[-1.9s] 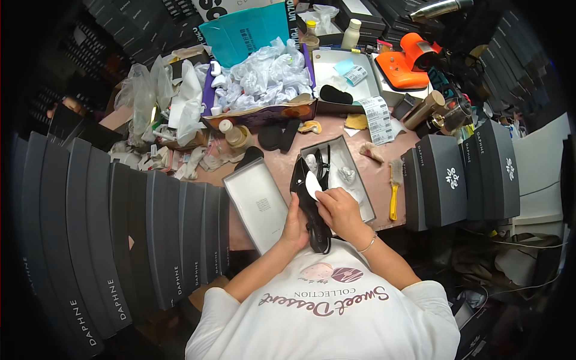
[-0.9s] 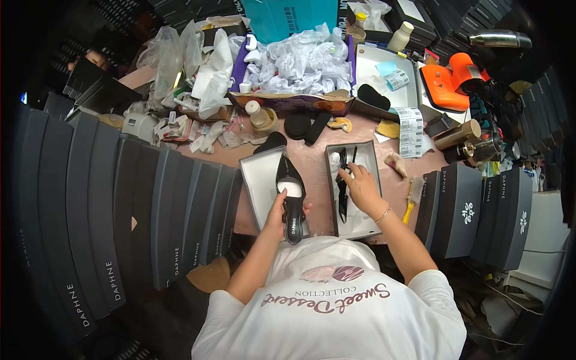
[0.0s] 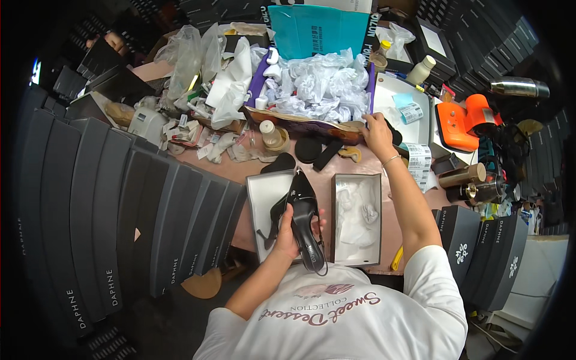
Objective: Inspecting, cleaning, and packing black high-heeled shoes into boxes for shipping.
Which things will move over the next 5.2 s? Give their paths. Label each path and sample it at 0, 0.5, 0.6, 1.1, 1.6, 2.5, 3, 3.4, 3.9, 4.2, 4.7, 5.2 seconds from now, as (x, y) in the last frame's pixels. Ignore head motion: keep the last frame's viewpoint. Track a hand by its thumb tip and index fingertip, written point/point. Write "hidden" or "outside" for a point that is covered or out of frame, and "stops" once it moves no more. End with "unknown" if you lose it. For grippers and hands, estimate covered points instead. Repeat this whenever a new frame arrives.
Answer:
black slingback high-heeled shoe: (305, 219) (307, 226) (307, 231) (282, 242) (297, 228) (302, 240) (307, 237) (311, 235) (321, 237) (319, 229) (310, 231) (316, 235)
white foam toe insert: hidden (355, 221) (356, 241) stops
black oval cleaning pad: (392, 132) (392, 132) (392, 132) (392, 132) (378, 128) (388, 126) (359, 195) (320, 265) hidden hidden hidden hidden
left hand: (282, 204)/(316, 210) (283, 216)/(316, 222) (281, 219)/(314, 224) (258, 238)/(286, 236) (270, 225)/(303, 225) (277, 235)/(309, 237) (288, 226)/(304, 219) (289, 227)/(317, 233) (302, 225)/(325, 221) (295, 206)/(319, 216) (299, 193)/(313, 201) (304, 196)/(318, 206)
right hand: (360, 127)/(364, 115) (366, 211)/(366, 212) (363, 227)/(366, 224) (341, 140)/(345, 137) (381, 136)/(383, 127) (390, 125)/(396, 112) (304, 221)/(306, 219) (326, 266)/(319, 261) (319, 227)/(319, 221) (308, 244)/(310, 225) (297, 238)/(305, 224) (303, 247)/(314, 234)

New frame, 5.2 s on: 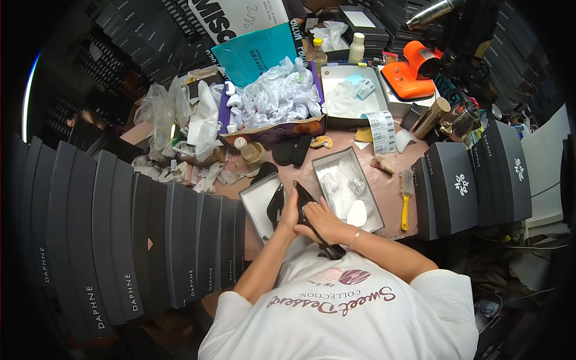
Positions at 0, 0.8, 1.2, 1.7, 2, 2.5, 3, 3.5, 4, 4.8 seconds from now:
black oval cleaning pad: hidden hidden hidden hidden hidden hidden hidden (339, 192) (318, 209) (331, 212)
left hand: (291, 187)/(306, 192) (287, 187)/(303, 182) (287, 186)/(303, 183) (288, 187)/(304, 183) (290, 188)/(304, 184) (285, 187)/(301, 183) (283, 187)/(299, 183) (279, 189)/(298, 185) (292, 211)/(322, 209) (288, 205)/(317, 202)
right hand: (301, 229)/(308, 215) (336, 261)/(324, 257) (316, 237)/(307, 229) (314, 232)/(307, 227) (310, 230)/(304, 227) (307, 227)/(302, 223) (305, 220)/(299, 213) (346, 208)/(343, 199) (321, 235)/(314, 229) (344, 222)/(338, 213)

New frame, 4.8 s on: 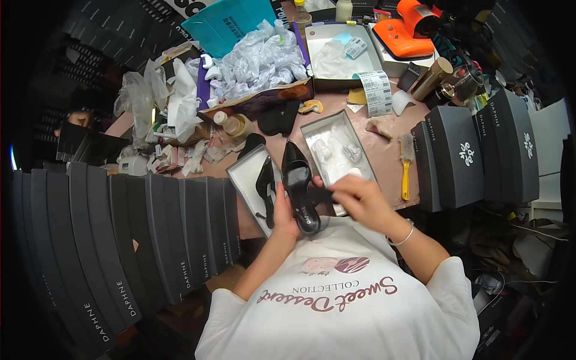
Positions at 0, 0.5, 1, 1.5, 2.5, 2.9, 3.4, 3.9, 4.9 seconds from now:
black slingback high-heeled shoe: (299, 187) (316, 190) (308, 185) (291, 164) (305, 177) (315, 181) (311, 187) (306, 181) (347, 172)
white foam toe insert: (354, 174) (354, 174) (354, 174) (354, 174) (349, 185) (318, 172) (307, 174) (300, 169) hidden
black oval cleaning pad: (320, 194) (317, 213) (315, 228) (355, 166) (377, 116) stops
crumpled white paper wad: (352, 153) (352, 153) (352, 153) (352, 153) (352, 153) (352, 153) (346, 151) (339, 150) (345, 161)
left hand: (277, 181)/(308, 176) (290, 182)/(317, 177) (291, 183)/(322, 185) (273, 157)/(302, 150) (286, 168)/(313, 168) (288, 171)/(317, 170) (293, 179)/(317, 180) (309, 186)/(313, 175) (279, 191)/(253, 181)
right hand: (337, 200)/(330, 191) (314, 180)/(310, 174) (325, 225)/(315, 220) (364, 170)/(359, 159) (353, 190)/(348, 180) (335, 185)/(322, 169) (322, 168)/(324, 163) (341, 166)/(338, 150) (345, 166)/(342, 126)

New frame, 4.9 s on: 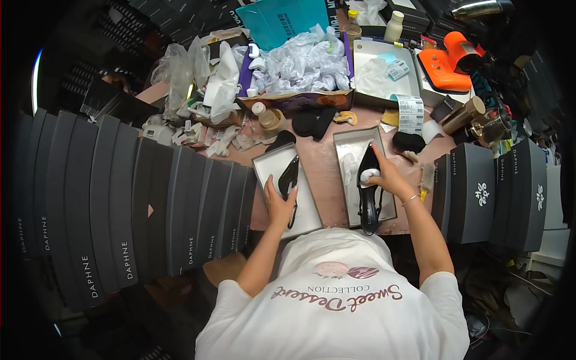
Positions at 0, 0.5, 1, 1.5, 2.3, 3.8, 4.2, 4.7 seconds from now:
black slingback high-heeled shoe: (288, 183) (308, 193) (321, 186) (326, 183) (324, 185) (320, 190) (324, 200) (328, 200)
black slingback high-heeled shoe: (368, 187) (371, 175) stops
white foam toe insert: hidden (305, 184) (319, 176) (325, 176) (323, 175) hidden hidden hidden
left hand: (299, 191)/(277, 176) (310, 210)/(307, 188) (322, 201)/(309, 184) (323, 200)/(321, 180) (322, 197)/(319, 183) (297, 159)/(312, 156) (304, 167)/(316, 166) (314, 165)/(327, 165)
right hand: (367, 181)/(373, 143) (308, 199)/(314, 182) (319, 185)/(324, 179) (322, 188)/(331, 177) (332, 186)/(330, 178) (402, 148)/(403, 140) (322, 193)/(321, 189) (334, 212)/(329, 207)

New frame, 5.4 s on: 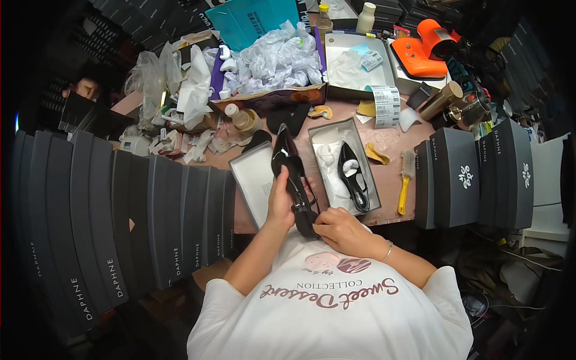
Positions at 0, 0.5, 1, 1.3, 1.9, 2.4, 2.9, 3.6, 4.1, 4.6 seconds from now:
black slingback high-heeled shoe: (292, 182) (275, 161) (277, 176) (270, 187) (288, 208) (284, 186) (298, 199) (300, 196) (301, 190) (283, 189)
black oval cleaning pad: hidden (284, 208) (343, 168) (338, 179) (286, 194) (328, 161) (288, 146) (321, 132) (317, 128) (382, 138)
left hand: (285, 168)/(306, 177) (249, 153)/(283, 142) (268, 162)/(284, 163) (275, 184)/(295, 183) (300, 199)/(311, 210) (283, 184)/(289, 171) (307, 196)/(295, 174) (278, 182)/(313, 185) (282, 179)/(299, 172) (260, 174)/(293, 174)
right hand: (321, 230)/(318, 227) (311, 219)/(296, 209) (354, 179)/(349, 159) (349, 187)/(343, 167) (294, 199)/(295, 193) (338, 164)/(335, 155) (292, 151)/(292, 145) (324, 145)/(318, 136) (321, 153)/(314, 144) (382, 138)/(383, 133)

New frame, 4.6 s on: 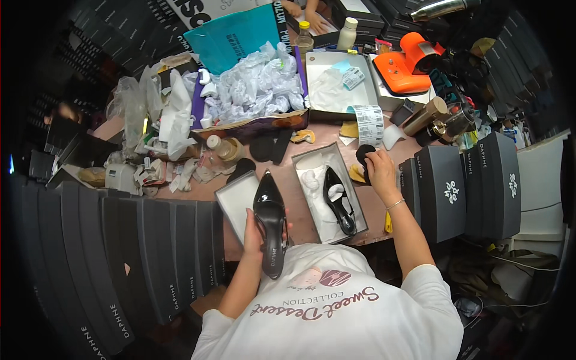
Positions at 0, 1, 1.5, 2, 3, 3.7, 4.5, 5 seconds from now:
black slingback high-heeled shoe: (271, 220) (269, 226) (255, 229) (259, 227) (280, 243) (294, 234) (288, 230) (252, 227)
crumpled white paper wad: (311, 181) (311, 181) (311, 181) (311, 181) (310, 175) (291, 226) (282, 219) (243, 230)
left hand: (247, 207)/(280, 205) (243, 220)/(275, 212) (233, 218)/(264, 213) (238, 229)/(265, 216) (271, 241)/(284, 232) (291, 230)/(284, 221) (285, 229)/(291, 221) (240, 238)/(261, 229)
right hand: (366, 160)/(367, 156) (335, 172)/(332, 162) (320, 160)/(327, 157) (292, 243)/(284, 227) (311, 189)/(307, 172) (301, 232)/(298, 219) (285, 221)/(277, 191) (298, 193)/(291, 180)

